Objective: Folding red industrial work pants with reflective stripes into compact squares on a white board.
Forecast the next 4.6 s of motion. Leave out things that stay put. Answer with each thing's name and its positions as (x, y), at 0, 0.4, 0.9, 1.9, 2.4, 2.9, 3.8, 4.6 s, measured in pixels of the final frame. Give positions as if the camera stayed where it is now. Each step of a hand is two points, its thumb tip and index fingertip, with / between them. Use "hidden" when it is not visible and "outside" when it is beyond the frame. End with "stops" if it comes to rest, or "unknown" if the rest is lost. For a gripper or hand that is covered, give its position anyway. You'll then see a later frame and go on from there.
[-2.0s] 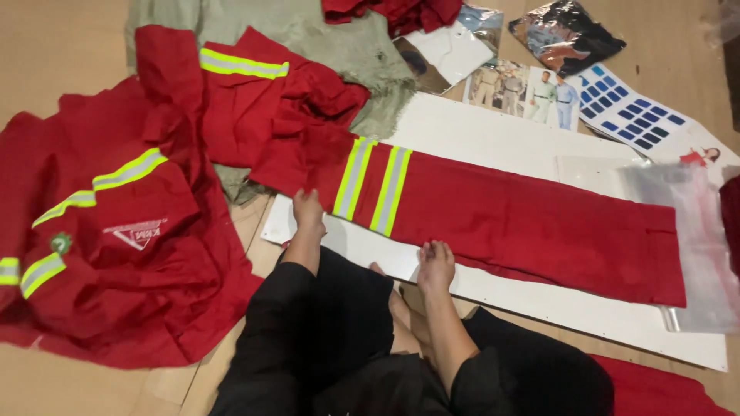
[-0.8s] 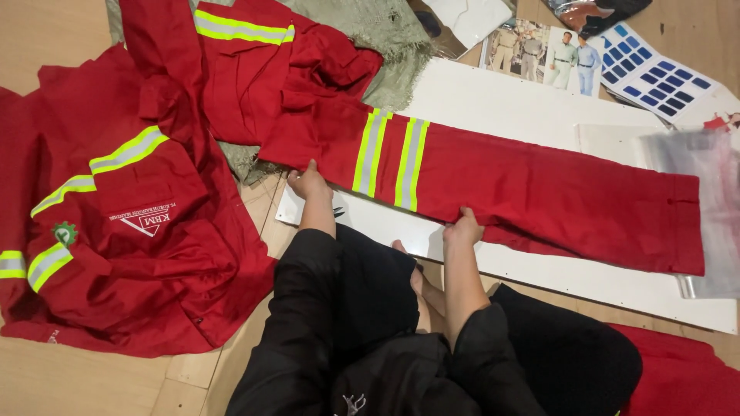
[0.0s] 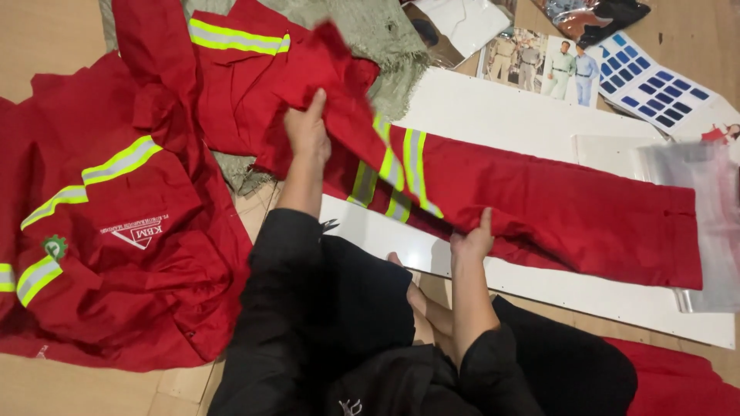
red work pants with reflective stripes: (491, 194) (484, 188) (475, 186) (472, 189) (472, 189) (471, 185) (469, 186) (547, 194)
left hand: (321, 92)/(306, 88) (286, 138)/(279, 147) (303, 156)/(297, 157) (282, 152)/(260, 155) (283, 159)/(268, 170) (292, 163)/(286, 166) (267, 156)/(279, 150) (440, 183)/(431, 164)
right hand: (487, 204)/(491, 212) (470, 205)/(475, 212) (469, 222)/(468, 226) (439, 238)/(441, 242) (445, 233)/(468, 217) (456, 194)/(481, 181) (381, 186)/(399, 161) (448, 198)/(443, 199)

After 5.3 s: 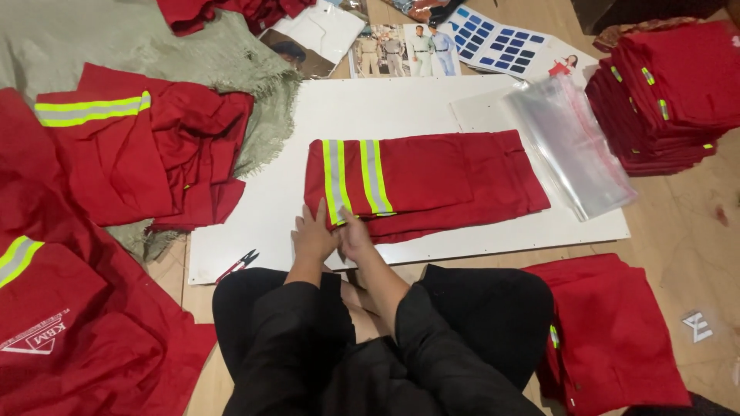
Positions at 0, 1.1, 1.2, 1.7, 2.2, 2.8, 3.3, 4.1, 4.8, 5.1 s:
red work pants with reflective stripes: (425, 183) (430, 183) (430, 186) (427, 191) (422, 195) (418, 183) (420, 191) (417, 194) (416, 190) (411, 190)
left hand: (335, 234)/(321, 201) (344, 241)/(334, 214) (341, 207)/(332, 196) (342, 178)/(338, 168) (331, 162)/(321, 168) (354, 196)/(345, 175) (363, 192)/(337, 171) (354, 192)/(333, 168) stops
right hand: (346, 202)/(339, 203) (478, 178)/(487, 183) (475, 168)/(483, 177) (467, 169)/(470, 159) (454, 157)/(462, 162) (350, 199)/(349, 176) (484, 163)/(498, 148) (464, 220)/(466, 191) (457, 210)/(457, 209) (534, 188)/(557, 176)

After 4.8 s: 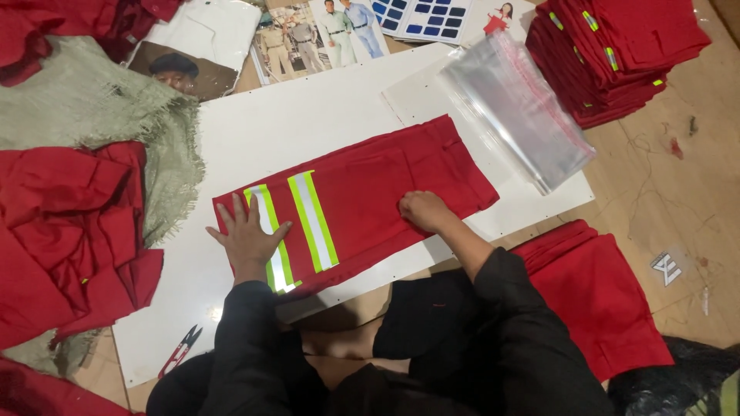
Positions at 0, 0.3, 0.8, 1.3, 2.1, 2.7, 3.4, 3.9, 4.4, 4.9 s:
red work pants with reflective stripes: (356, 202) (351, 204) (349, 206) (355, 206) (362, 208) (367, 204) (363, 210) (357, 208) (408, 163) (393, 175)
left hand: (286, 221)/(253, 197) (287, 220)/(254, 198) (285, 223)/(252, 199) (285, 222)/(253, 200) (289, 225)/(256, 200) (291, 220)/(259, 197) (269, 242)/(229, 218) (262, 254)/(238, 233) (454, 200)/(425, 153) (324, 238)/(305, 228)
right hand: (405, 214)/(406, 212) (480, 171)/(501, 154) (475, 164)/(474, 168) (518, 173)/(565, 175) (315, 193)/(325, 158) (310, 160)/(312, 136) (345, 261)/(345, 235) (335, 280)/(340, 240) (373, 219)/(385, 213) (370, 219)/(373, 220)

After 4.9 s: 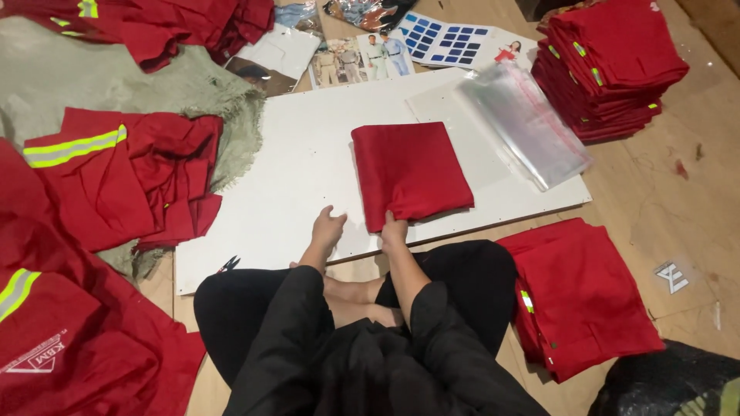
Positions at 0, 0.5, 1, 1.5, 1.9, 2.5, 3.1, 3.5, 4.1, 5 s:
red work pants with reflective stripes: (410, 171) (368, 195) (378, 193) (380, 195) (380, 199) (394, 166) (378, 196) (380, 196) (381, 200) (383, 203)
left hand: (344, 213)/(330, 207) (318, 194)/(300, 184) (340, 210)/(335, 219) (330, 224)/(331, 231) (331, 229)/(325, 225) (322, 223)/(313, 221) (296, 219)/(296, 220) (321, 215)/(315, 216) (367, 236)/(368, 228) (364, 224)/(351, 215)
right hand: (387, 208)/(391, 211) (384, 238)/(389, 236) (418, 203)/(424, 208) (423, 201)/(427, 214) (416, 200)/(427, 202) (425, 168)/(430, 152) (391, 249)/(371, 234) (373, 256)/(368, 227) (406, 220)/(419, 204) (398, 223)/(402, 219)

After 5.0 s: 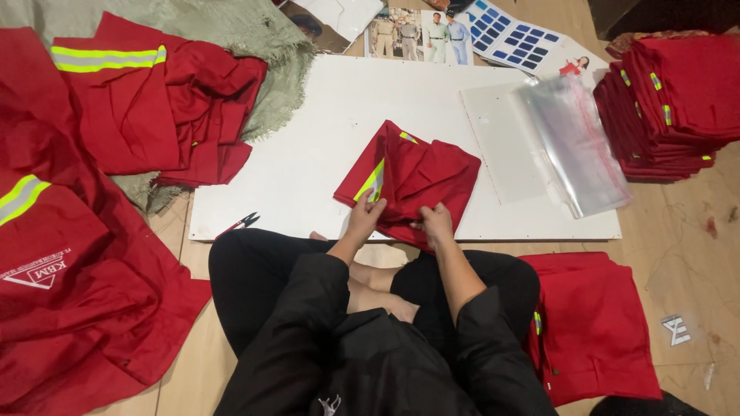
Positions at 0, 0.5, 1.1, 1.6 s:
left hand: (389, 201)/(375, 189) (388, 201)/(369, 185) (403, 217)/(400, 196) (427, 225)/(432, 196)
right hand: (419, 208)/(423, 205) (402, 205)/(409, 209) (415, 201)/(418, 187) (460, 190)/(466, 196)

